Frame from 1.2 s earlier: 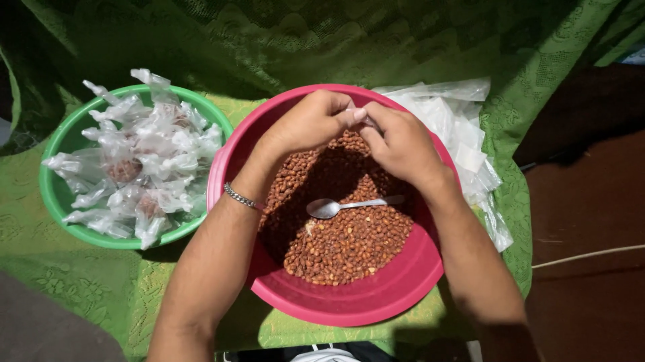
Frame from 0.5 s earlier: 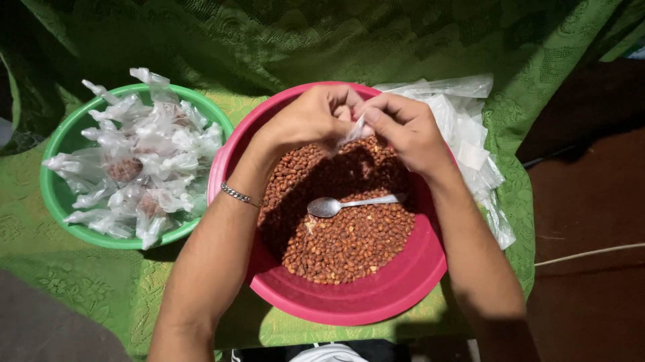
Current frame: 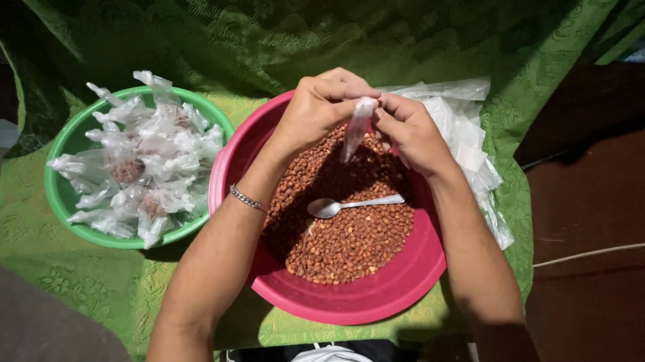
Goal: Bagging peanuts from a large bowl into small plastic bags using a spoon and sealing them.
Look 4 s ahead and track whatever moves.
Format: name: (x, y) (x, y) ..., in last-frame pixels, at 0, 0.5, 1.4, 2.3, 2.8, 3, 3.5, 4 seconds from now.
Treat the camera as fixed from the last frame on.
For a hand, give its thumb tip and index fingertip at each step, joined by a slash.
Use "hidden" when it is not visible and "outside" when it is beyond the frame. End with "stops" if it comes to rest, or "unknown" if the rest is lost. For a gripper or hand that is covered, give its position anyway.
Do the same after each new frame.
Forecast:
small knotted plastic bag of peanuts: (358, 127) (359, 142) (352, 136) (350, 112) (354, 123) (359, 121) (368, 130) (360, 127)
left hand: (374, 108)/(379, 92) (359, 138)/(361, 133) (355, 128)/(347, 135) (358, 105)/(358, 103) (365, 117)/(364, 117) (362, 108)/(368, 112) (367, 118)/(373, 106) (351, 98)/(353, 91)
right hand: (371, 102)/(367, 115) (369, 119)/(369, 133) (359, 117)/(359, 127) (345, 134)/(346, 137) (361, 115)/(360, 111) (370, 111)/(372, 113) (372, 112)/(376, 114) (360, 125)/(363, 126)

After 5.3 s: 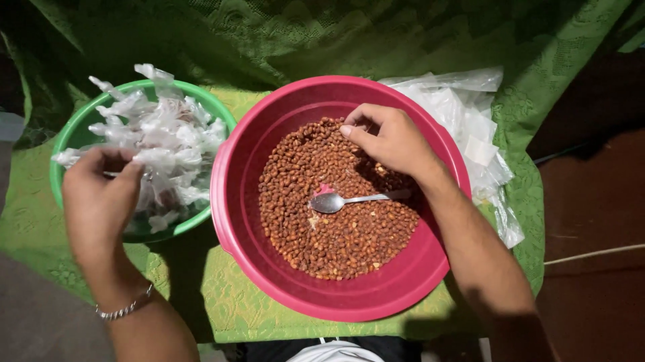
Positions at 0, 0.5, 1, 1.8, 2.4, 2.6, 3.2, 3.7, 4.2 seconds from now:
empty clear plastic bag: hidden hidden hidden hidden (499, 166) (525, 142) (510, 129) (386, 82) (362, 92)
left hand: (138, 163)/(136, 162) (148, 139)/(127, 100) (383, 116)/(388, 100) (364, 91)/(361, 89) (363, 95)/(360, 93) (366, 98)/(361, 99) (399, 108)/(396, 93) (391, 81)/(378, 85) (371, 54)/(373, 50)
right hand: (345, 130)/(345, 129) (345, 131)/(347, 132) (367, 132)/(368, 130) (510, 170)/(510, 167) (516, 176)/(516, 172) (563, 148)/(565, 144) (528, 91)/(532, 83) (393, 54)/(398, 35) (368, 94)/(361, 88)

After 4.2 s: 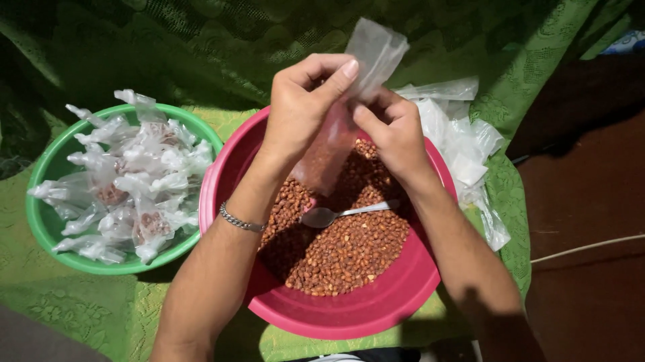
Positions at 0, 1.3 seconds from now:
empty clear plastic bag: (348, 106) (319, 92)
left hand: (354, 69)/(357, 65) (311, 51)/(311, 49)
right hand: (353, 107)/(346, 101) (360, 216)/(364, 210)

